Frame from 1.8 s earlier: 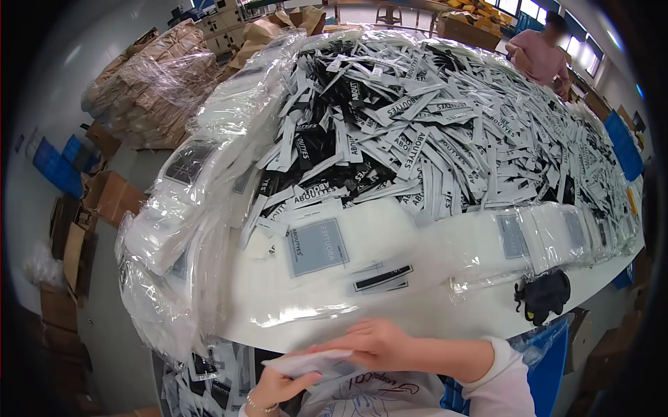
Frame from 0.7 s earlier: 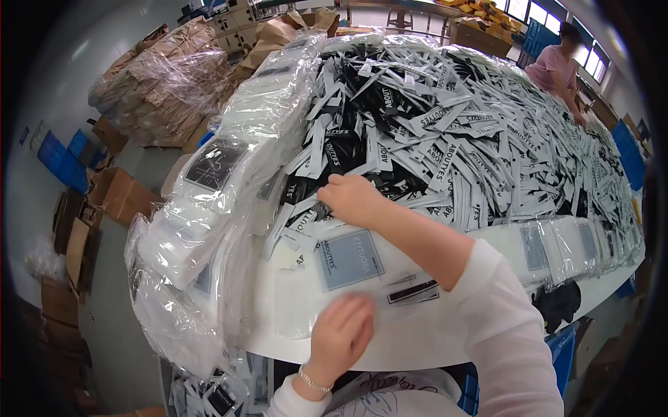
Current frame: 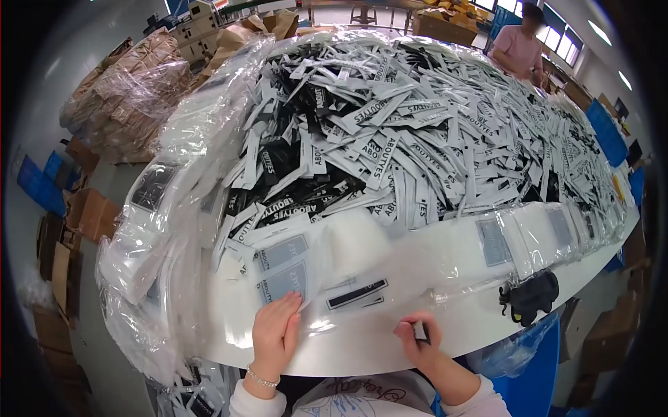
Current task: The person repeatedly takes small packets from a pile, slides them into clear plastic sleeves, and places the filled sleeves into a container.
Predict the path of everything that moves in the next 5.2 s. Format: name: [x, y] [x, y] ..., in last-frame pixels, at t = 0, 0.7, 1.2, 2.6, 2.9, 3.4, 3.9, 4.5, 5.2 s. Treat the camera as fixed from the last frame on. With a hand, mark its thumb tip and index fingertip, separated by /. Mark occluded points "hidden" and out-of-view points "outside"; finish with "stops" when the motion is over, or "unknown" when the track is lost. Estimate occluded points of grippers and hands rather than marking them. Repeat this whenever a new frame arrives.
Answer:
clear plastic sleeve with grey label: [300, 279] [336, 332] [332, 385] [329, 370] [337, 371] [325, 370] [338, 366] [336, 378] hidden
long black packet: [420, 330] [401, 318] [381, 372] [420, 362] [423, 356] [366, 379] hidden hidden hidden
left hand: [298, 315]/[299, 302] [348, 368]/[346, 355] [361, 389]/[352, 348] [369, 388]/[323, 332] [376, 391]/[333, 335] [367, 389]/[329, 333] [351, 375]/[330, 324] [323, 375]/[329, 367] [288, 389]/[281, 369]
right hand: [398, 322]/[402, 319] [372, 330]/[378, 322] [352, 381]/[359, 372] [365, 379]/[386, 328] [398, 363]/[376, 332] [364, 393]/[362, 372] [370, 368]/[367, 358] [353, 379]/[349, 376] [309, 240]/[314, 224]

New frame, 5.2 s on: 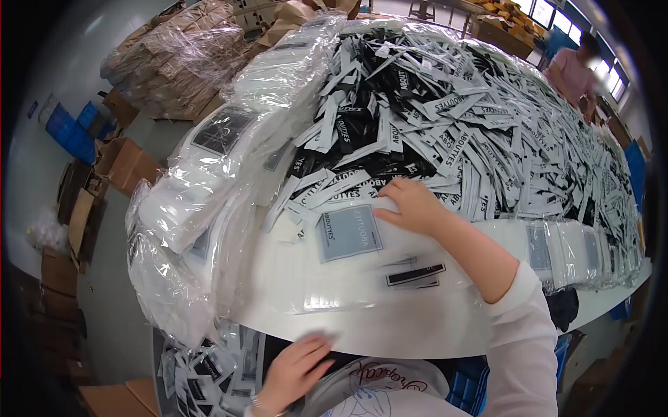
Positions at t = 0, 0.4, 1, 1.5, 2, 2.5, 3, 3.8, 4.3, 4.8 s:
stack of clear plastic sleeves: [367, 230] [372, 267] [368, 262] [375, 256] stops
long black packet: hidden hidden hidden [344, 135] [486, 320] [474, 322] [481, 315] [489, 334] [483, 335] [440, 348]
clear plastic sleeve with grey label: [363, 230] [366, 264] [365, 261] [365, 260] [367, 261] [368, 285] [385, 316] [360, 337] [362, 342] [371, 358]
left hand: [329, 364]/[329, 342] [396, 302]/[393, 269] [397, 297]/[391, 265] [401, 299]/[391, 267] [398, 291]/[400, 268] [395, 310]/[396, 303] [422, 348]/[425, 341] [390, 360]/[402, 323] [389, 364]/[396, 332] [422, 367]/[416, 322]
right hand: [379, 213]/[386, 199] [370, 215]/[367, 204] [336, 152]/[337, 147] [353, 122]/[360, 128] [500, 317]/[506, 307] [457, 322]/[467, 319] [476, 309]/[467, 326] [500, 323]/[481, 311] [469, 324]/[466, 327] [417, 355]/[423, 350]

